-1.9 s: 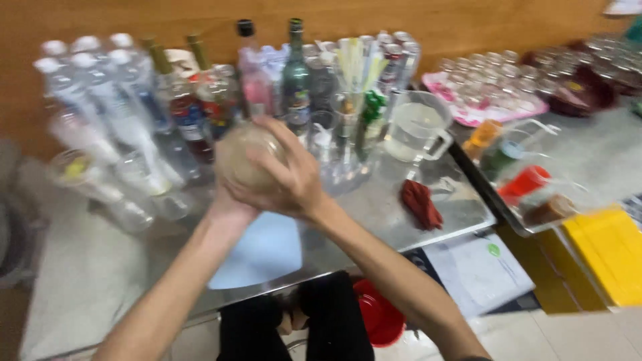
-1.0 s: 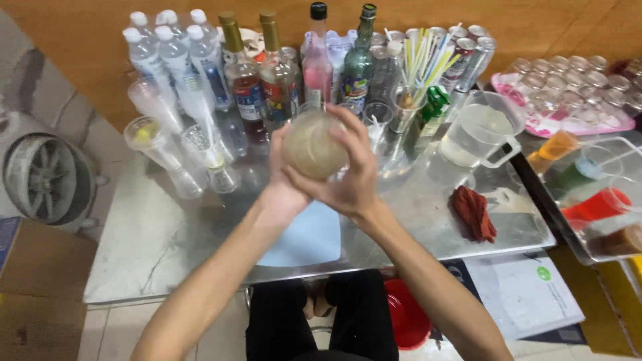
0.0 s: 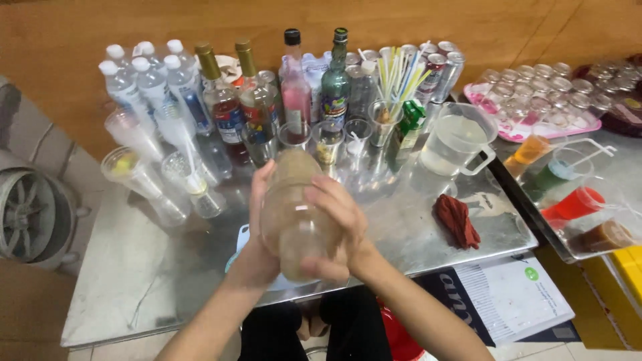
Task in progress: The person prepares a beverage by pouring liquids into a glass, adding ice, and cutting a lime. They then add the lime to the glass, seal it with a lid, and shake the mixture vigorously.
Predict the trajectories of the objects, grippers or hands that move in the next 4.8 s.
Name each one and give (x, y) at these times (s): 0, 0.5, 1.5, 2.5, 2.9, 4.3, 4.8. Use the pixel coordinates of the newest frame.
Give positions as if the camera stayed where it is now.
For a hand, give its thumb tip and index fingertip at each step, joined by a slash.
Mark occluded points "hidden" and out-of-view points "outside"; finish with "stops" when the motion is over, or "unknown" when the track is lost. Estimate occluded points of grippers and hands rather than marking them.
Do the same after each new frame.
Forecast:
clear plastic cocktail shaker: (299, 214) (294, 194) (282, 203) (297, 211) (253, 198) (269, 216) (279, 252)
left hand: (272, 158)/(307, 164) (276, 144)/(304, 150) (253, 161)/(275, 172) (269, 167)/(308, 166) (229, 172)/(261, 170) (244, 193)/(268, 193) (256, 196)/(273, 214)
right hand: (293, 248)/(315, 194) (292, 214)/(301, 192) (265, 231)/(283, 212) (270, 256)/(291, 224) (224, 224)/(232, 193) (250, 241)/(267, 191) (302, 277)/(291, 234)

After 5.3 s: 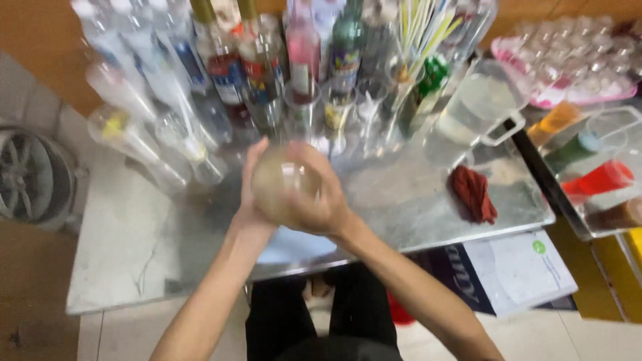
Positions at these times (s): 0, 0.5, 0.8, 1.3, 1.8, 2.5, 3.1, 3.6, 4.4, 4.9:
clear plastic cocktail shaker: (287, 187) (298, 180) (305, 193) (305, 164) (316, 213) (308, 193) (316, 219) (294, 167) (288, 176) (289, 195)
left hand: (264, 148)/(290, 152) (274, 142)/(295, 147) (296, 138)/(322, 145) (284, 144)/(308, 158) (286, 166)/(313, 176) (278, 172)/(299, 173) (292, 177)/(330, 181) (276, 172)/(317, 178) (270, 147)/(294, 164) (271, 168)/(294, 182)
right hand: (305, 234)/(290, 172) (296, 195)/(310, 159) (302, 220)/(312, 198) (288, 194)/(314, 162) (331, 219)/(326, 180) (299, 228)/(333, 186) (331, 234)/(342, 211) (272, 205)/(292, 172) (267, 215)/(288, 178) (276, 224)/(294, 170)

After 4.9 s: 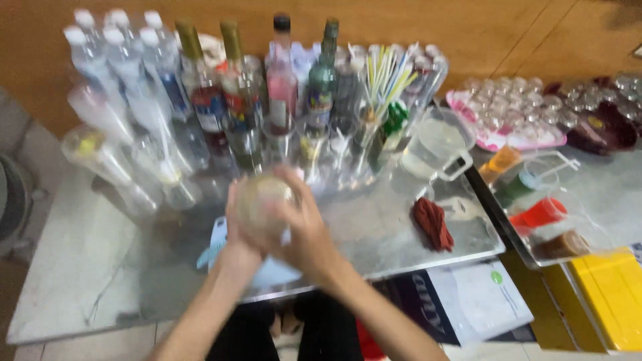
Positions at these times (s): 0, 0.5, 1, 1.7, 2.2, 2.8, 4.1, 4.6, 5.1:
clear plastic cocktail shaker: (263, 209) (286, 239) (295, 233) (302, 239) (308, 254) (277, 213) (297, 210) (316, 245) (330, 244)
left hand: (247, 184)/(268, 198) (259, 181)/(290, 192) (277, 168)/(307, 176) (274, 167)/(304, 175) (282, 194)/(347, 205) (263, 168)/(288, 175) (281, 159)/(304, 167) (294, 182)/(343, 188) (306, 175)/(364, 185)
right hand: (249, 235)/(269, 183) (282, 275)/(307, 210) (311, 281)/(318, 230) (305, 274)/(322, 250) (348, 303)/(345, 280) (262, 246)/(298, 216) (295, 229)/(309, 207) (334, 295)/(346, 254) (335, 298)/(357, 290)

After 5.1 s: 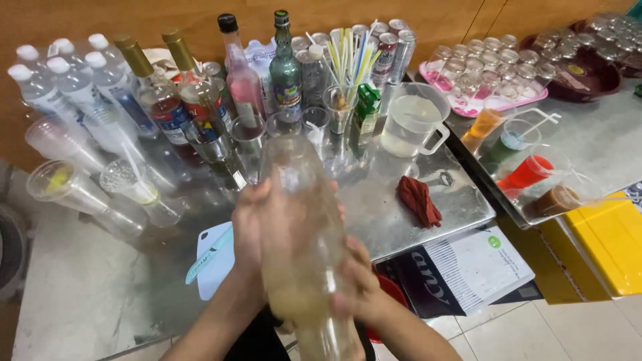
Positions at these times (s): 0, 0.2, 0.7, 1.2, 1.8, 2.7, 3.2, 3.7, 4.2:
clear plastic cocktail shaker: (303, 251) (289, 228) (259, 238) (273, 264) (235, 226) (235, 226) (269, 252) (290, 265) (280, 259)
left hand: (266, 186)/(327, 186) (257, 167)/(286, 179) (198, 176)/(246, 177) (210, 200)/(267, 194) (187, 189)/(246, 187) (180, 178)/(238, 174) (216, 192)/(250, 194) (240, 221)/(248, 236) (247, 232)/(250, 215)
right hand: (319, 303)/(337, 291) (291, 281)/(301, 249) (268, 253)/(271, 183) (282, 283)/(288, 249) (266, 239)/(262, 188) (285, 289)/(258, 230) (288, 253)/(287, 207) (334, 258)/(328, 233) (343, 262)/(328, 240)

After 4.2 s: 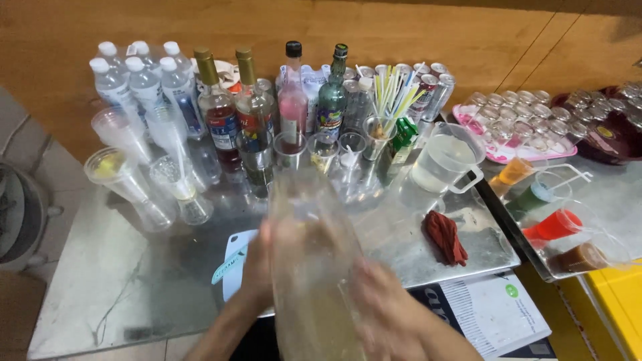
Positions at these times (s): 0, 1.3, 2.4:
clear plastic cocktail shaker: (316, 271) (316, 271) (319, 291)
left hand: (294, 240)/(297, 224) (292, 213)/(288, 198) (269, 213)/(301, 224)
right hand: (373, 284)/(360, 260) (359, 320)/(352, 249) (383, 355)/(376, 300)

